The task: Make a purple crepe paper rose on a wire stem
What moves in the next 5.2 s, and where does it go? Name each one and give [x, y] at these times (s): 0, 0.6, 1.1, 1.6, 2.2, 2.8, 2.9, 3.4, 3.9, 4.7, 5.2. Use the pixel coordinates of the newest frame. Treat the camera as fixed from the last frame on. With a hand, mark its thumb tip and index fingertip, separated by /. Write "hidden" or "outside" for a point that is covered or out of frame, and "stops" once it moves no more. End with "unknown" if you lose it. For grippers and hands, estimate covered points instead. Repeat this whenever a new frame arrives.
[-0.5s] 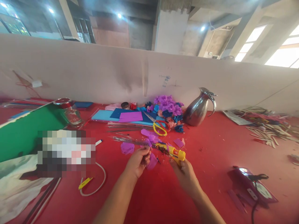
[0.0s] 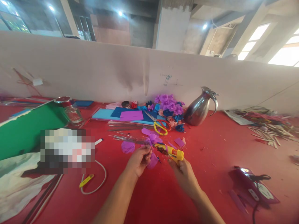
yellow hot glue gun: [174, 153] [176, 153] [174, 154] [175, 154] [173, 154] [175, 155] [187, 152] [200, 153] stops
purple crepe paper rose on wire stem: [153, 139] [153, 139] [152, 139] [153, 139] [152, 139] [152, 139] [149, 137] [141, 132] [142, 135] [149, 136] [154, 141]
purple crepe paper petal: [153, 161] [153, 161] [153, 161] [153, 161] [153, 161] [153, 161] [153, 161] [153, 161] [148, 160] [153, 148] hidden
right hand: [170, 159]/[173, 167] [171, 159]/[171, 165] [171, 160]/[171, 163] [171, 158]/[171, 162] [170, 159]/[170, 159] [173, 159]/[173, 161] [183, 157]/[183, 157] [205, 158]/[200, 148] [156, 161]/[150, 162] [155, 150]/[154, 148] [158, 147]/[158, 147]

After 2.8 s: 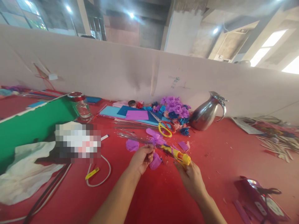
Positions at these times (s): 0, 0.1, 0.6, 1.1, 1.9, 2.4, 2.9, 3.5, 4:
yellow hot glue gun: [181, 157] [192, 156] [205, 158] stops
purple crepe paper rose on wire stem: [156, 139] [154, 136] [147, 132] [148, 134] [155, 136] [159, 141] [161, 142] stops
purple crepe paper petal: [156, 162] [156, 162] [156, 162] [152, 159] [158, 148] hidden hidden hidden hidden
left hand: [155, 149]/[153, 149] [154, 146]/[151, 147] [149, 140]/[146, 142] [149, 140]/[148, 141] [156, 142]/[155, 145] [160, 146]/[162, 144] [160, 147]/[162, 141] [159, 147]/[163, 145] [159, 150]/[163, 155]
right hand: [177, 161]/[176, 163] [187, 160]/[187, 160] [209, 164]/[205, 153] [160, 161]/[153, 162] [161, 150]/[159, 148] [163, 148]/[163, 148] [167, 147]/[167, 148] [164, 149]/[161, 149] [164, 149]/[160, 146]

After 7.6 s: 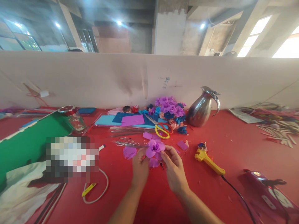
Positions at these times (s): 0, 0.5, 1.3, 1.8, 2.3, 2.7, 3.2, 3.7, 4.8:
yellow hot glue gun: [205, 157] [205, 157] [205, 157] [205, 157] [205, 157] [205, 157] [205, 157] [205, 157] [198, 153]
purple crepe paper rose on wire stem: [155, 149] [154, 145] [156, 144] [159, 151] [160, 155] [165, 159] [164, 161] [148, 141] [148, 139]
left hand: [152, 152]/[154, 148] [155, 152]/[156, 150] [156, 151]/[156, 149] [158, 155]/[158, 148] [161, 157]/[164, 155] [163, 159]/[168, 156] [163, 160]/[167, 158] [150, 148]/[149, 148] [149, 147]/[147, 149]
right hand: [162, 152]/[162, 149] [159, 153]/[159, 152] [157, 155]/[154, 153] [160, 156]/[156, 159] [171, 144]/[164, 150] [167, 150]/[167, 154] [168, 149]/[166, 153] [174, 144]/[171, 147] [190, 159]/[187, 159]

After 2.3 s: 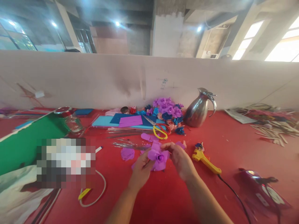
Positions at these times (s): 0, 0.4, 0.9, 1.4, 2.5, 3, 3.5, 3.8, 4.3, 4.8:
yellow hot glue gun: [202, 157] [202, 157] [202, 157] [202, 157] [194, 154] [170, 157] stops
purple crepe paper rose on wire stem: [158, 156] [163, 160] [162, 162] [146, 142] stops
left hand: [158, 158]/[162, 156] [161, 160]/[166, 156] [160, 160]/[165, 158] [148, 149]/[147, 149] [147, 148]/[145, 150] stops
right hand: [169, 145]/[162, 151] [164, 150]/[165, 155] [166, 150]/[164, 154] [172, 145]/[169, 148] [187, 160]/[185, 159] [166, 164]/[169, 174] [164, 164]/[168, 171] [166, 163]/[170, 172] [166, 163]/[168, 170] [165, 163]/[167, 169]

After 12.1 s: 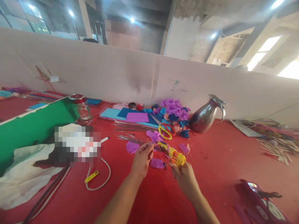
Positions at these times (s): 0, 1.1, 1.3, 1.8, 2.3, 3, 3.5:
yellow hot glue gun: [176, 156] [197, 160] [202, 163] stops
purple crepe paper rose on wire stem: [154, 137] [150, 137] [147, 136] [149, 142] [150, 142] [149, 138] [150, 140]
purple crepe paper petal: [157, 164] [157, 164] [157, 164] [158, 162] [156, 165] [156, 160] [157, 150]
left hand: [155, 144]/[153, 150] [153, 144]/[152, 147] [148, 141]/[146, 140] [148, 149]/[146, 147] [150, 149]/[147, 150] [151, 149]/[150, 150] [156, 153]/[154, 149]
right hand: [169, 161]/[174, 172] [192, 160]/[187, 155] [168, 162]/[165, 165] [159, 164]/[155, 165] [164, 167]/[159, 167] [162, 162]/[159, 163] [160, 156]/[158, 158]

